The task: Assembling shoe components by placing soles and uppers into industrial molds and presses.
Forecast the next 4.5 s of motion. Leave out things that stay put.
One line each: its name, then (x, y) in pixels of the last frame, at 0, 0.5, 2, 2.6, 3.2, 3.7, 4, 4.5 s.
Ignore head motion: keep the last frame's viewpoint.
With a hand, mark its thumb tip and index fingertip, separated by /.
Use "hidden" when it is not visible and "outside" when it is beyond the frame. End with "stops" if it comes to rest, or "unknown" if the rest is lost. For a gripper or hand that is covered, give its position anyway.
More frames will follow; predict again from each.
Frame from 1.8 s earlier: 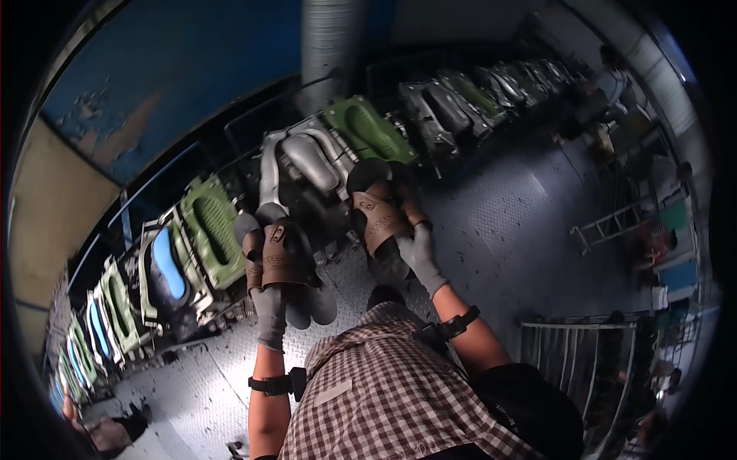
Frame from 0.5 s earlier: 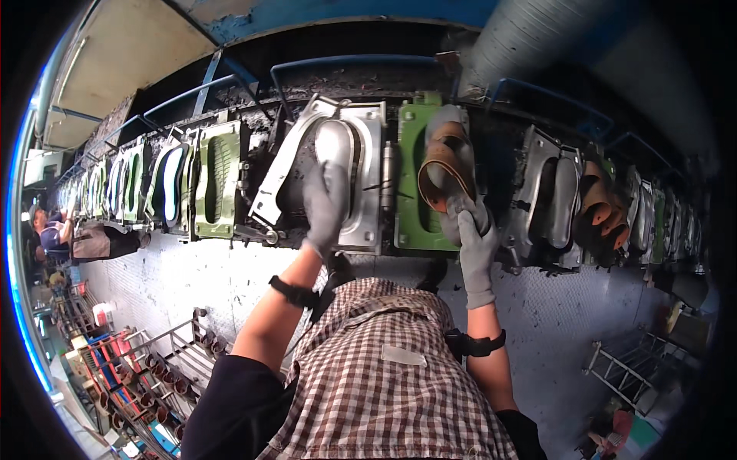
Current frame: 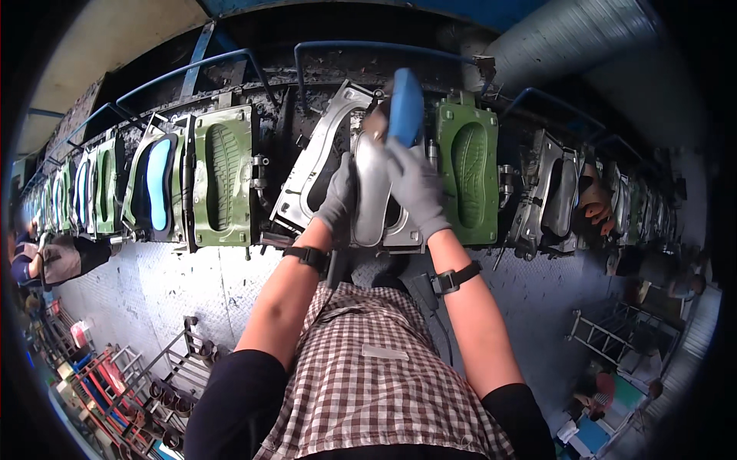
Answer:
brown sandal upper with blue insole: (398, 113) (357, 196) (413, 168) stops
brown sandal upper with blue insole: (592, 198) (592, 198) (585, 195) (570, 172) (552, 204) (558, 197) (574, 195) (572, 199)
brown sandal upper with blue insole: hidden hidden (597, 203) (597, 203) (597, 203) (597, 203) (597, 203) (618, 203)
brown sandal upper with blue insole: hidden hidden (604, 212) (604, 212) (604, 212) (604, 212) (604, 212) (639, 210)
silver metal shoe last: (561, 198) (561, 198) (556, 191) (536, 215) hidden hidden hidden hidden
left hand: (343, 154)/(362, 163) (349, 210)/(338, 192) (564, 195)/(550, 178) (544, 211)/(540, 207) (551, 192)/(545, 198) (550, 183)/(547, 191) (572, 210)/(567, 185) (616, 202)/(612, 195)
right hand: (391, 162)/(393, 143) (368, 217)/(375, 194) (575, 218)/(575, 211) (562, 202)/(556, 192) (552, 208)/(559, 194) (566, 202)/(571, 190) (599, 228)/(615, 218) (640, 226)/(646, 221)

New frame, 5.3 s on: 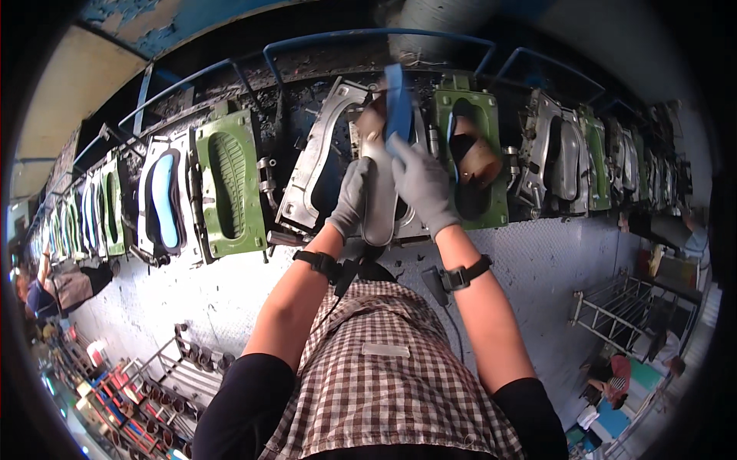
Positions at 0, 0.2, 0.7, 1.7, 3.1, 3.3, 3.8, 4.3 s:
brown sandal upper with blue insole: (391, 112) (378, 136) (383, 190) (384, 162) stops
brown sandal upper with blue insole: (472, 159) (472, 159) (472, 159) (496, 150) (581, 176) (572, 178) (571, 156) (585, 169)
left hand: (361, 158)/(376, 164) (358, 191)/(387, 198) (388, 166)/(378, 148) (479, 181)/(461, 136) (559, 215)/(559, 206) (562, 174)/(554, 168) (563, 148)/(550, 143) (522, 241)/(508, 235)
right hand: (398, 159)/(395, 138) (397, 184)/(392, 163) (403, 196)/(412, 173) (503, 195)/(517, 175) (571, 205)/(568, 190) (561, 185)/(561, 170) (574, 164)/(577, 147) (566, 203)/(561, 186)

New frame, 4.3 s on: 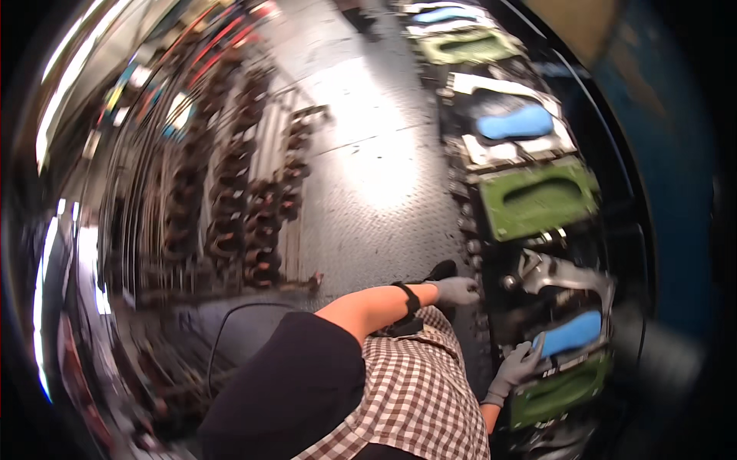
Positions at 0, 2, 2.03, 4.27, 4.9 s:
brown sandal upper with blue insole: (570, 335) (461, 84) (461, 84) hidden hidden
brown sandal upper with blue insole: hidden (268, 155) (270, 158) outside (566, 436)
brown sandal upper with blue insole: hidden (271, 128) (279, 131) outside outside
silver metal shoe last: hidden hidden hidden (540, 458) (528, 442)
left hand: (473, 297)/(473, 288) (265, 164)/(262, 168) (266, 168)/(263, 170) outside (538, 413)/(535, 408)
right hand: (523, 341)/(538, 330) (290, 134)/(295, 132) (297, 136)/(302, 133) outside (540, 435)/(551, 434)

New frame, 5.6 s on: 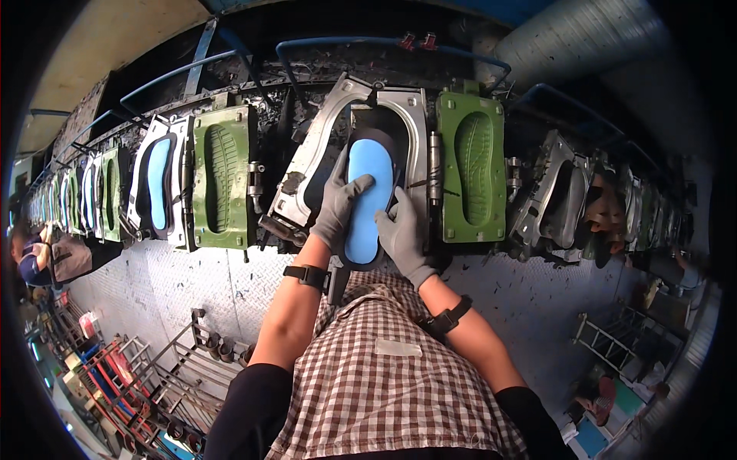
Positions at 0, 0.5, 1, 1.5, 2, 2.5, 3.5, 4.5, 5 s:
brown sandal upper with blue insole: (368, 198) (385, 166) (391, 167) stops
brown sandal upper with blue insole: (601, 209) (601, 209) (601, 209) (588, 202) (608, 184) (565, 221) (585, 199) stops
brown sandal upper with blue insole: hidden hidden (606, 206) (606, 206) (606, 206) (606, 206) (606, 206) (641, 220) (633, 198)
silver metal shoe last: (569, 207) (569, 207) (569, 207) (569, 207) (545, 210) hidden hidden hidden hidden
silver metal shoe last: hidden hidden hidden (636, 211) (636, 211) (636, 211) (636, 211) (625, 208) (634, 233)
left hand: (373, 175)/(355, 146) (358, 163)/(338, 136) (265, 181)/(259, 178) (477, 273)/(472, 250) (550, 205)/(542, 194) (545, 274)/(548, 267) (576, 225)/(574, 197) (625, 194)/(616, 191) (630, 233)/(625, 223)
right hand: (377, 212)/(392, 190) (428, 179)/(433, 153) (526, 226)/(536, 209) (576, 221)/(579, 222) (606, 207)/(612, 195) (552, 258)/(547, 250) (609, 237)/(626, 225) (645, 238)/(644, 231) (632, 223)/(633, 216)

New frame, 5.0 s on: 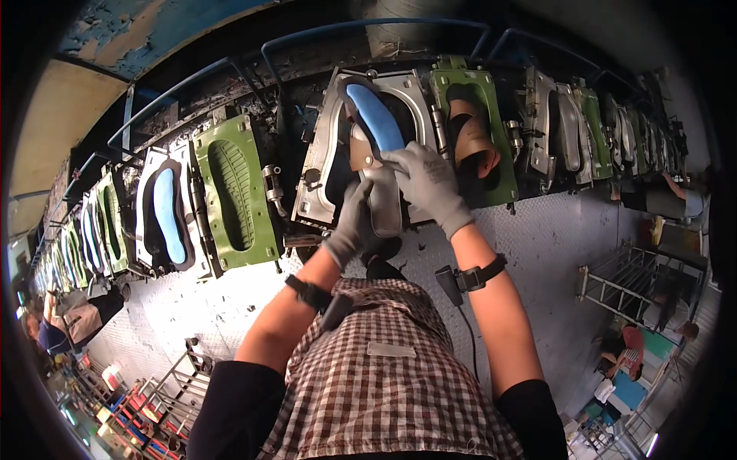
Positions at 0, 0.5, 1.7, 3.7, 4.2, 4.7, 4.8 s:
brown sandal upper with blue insole: (372, 121) (382, 183) (394, 145) stops
brown sandal upper with blue insole: (472, 138) (472, 138) (472, 138) (609, 126) (607, 146) (624, 138) (627, 141)
silver metal shoe last: (569, 132) (569, 132) (569, 132) (546, 165) hidden hidden hidden
hinged silver mold frame half: (321, 149) (321, 149) (317, 146) (508, 125) stops
left hand: (390, 195)/(387, 176) (376, 168)/(362, 152) (312, 205)/(307, 210) (548, 197)/(544, 193) (555, 141)/(548, 140) (560, 118)/(545, 116) (562, 134)/(546, 136)
right hand: (397, 170)/(387, 155) (399, 192)/(410, 167) (484, 172)/(503, 156) (571, 155)/(566, 146) (559, 155)/(558, 141) (574, 134)/(573, 118) (572, 151)/(569, 135)

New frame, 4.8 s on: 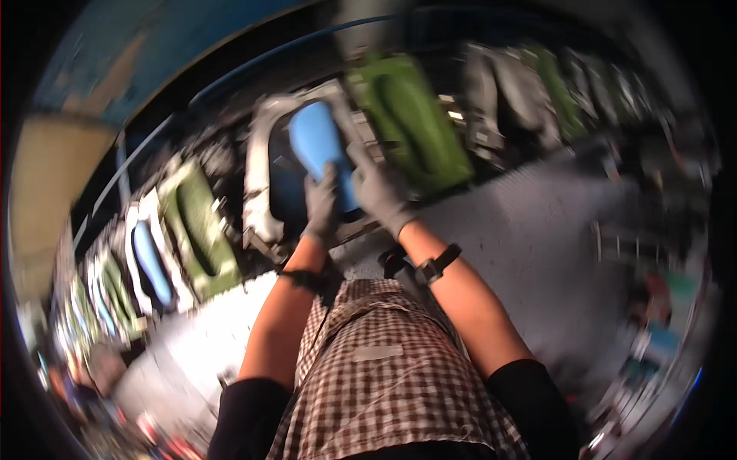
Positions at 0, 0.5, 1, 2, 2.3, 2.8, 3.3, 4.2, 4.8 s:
brown sandal upper with blue insole: (322, 153) (222, 139) stops
brown sandal upper with blue insole: hidden hidden hidden (485, 382) (581, 161) (504, 30) (526, 49) (525, 82) (514, 44)
brown sandal upper with blue insole: hidden hidden hidden (499, 374) (557, 215) (586, 51) stops
silver metal shoe last: (521, 94) (521, 94) (521, 94) (521, 94) (521, 94) (486, 43) (421, 73) hidden hidden
left hand: (328, 160)/(330, 165) (373, 179)/(375, 180) (504, 245)/(496, 237) (478, 318)/(506, 318) (590, 216)/(575, 135) (514, 50)/(506, 48) (461, 30)/(471, 41) (530, 52)/(493, 50) (517, 21)/(471, 14)
right hand: (358, 173)/(352, 151) (406, 425)/(408, 420) (285, 426)/(267, 422) (475, 380)/(478, 377) (569, 214)/(569, 204) (577, 65)/(567, 52) (583, 70)/(591, 76) (538, 91)/(534, 73) (539, 48)/(530, 23)

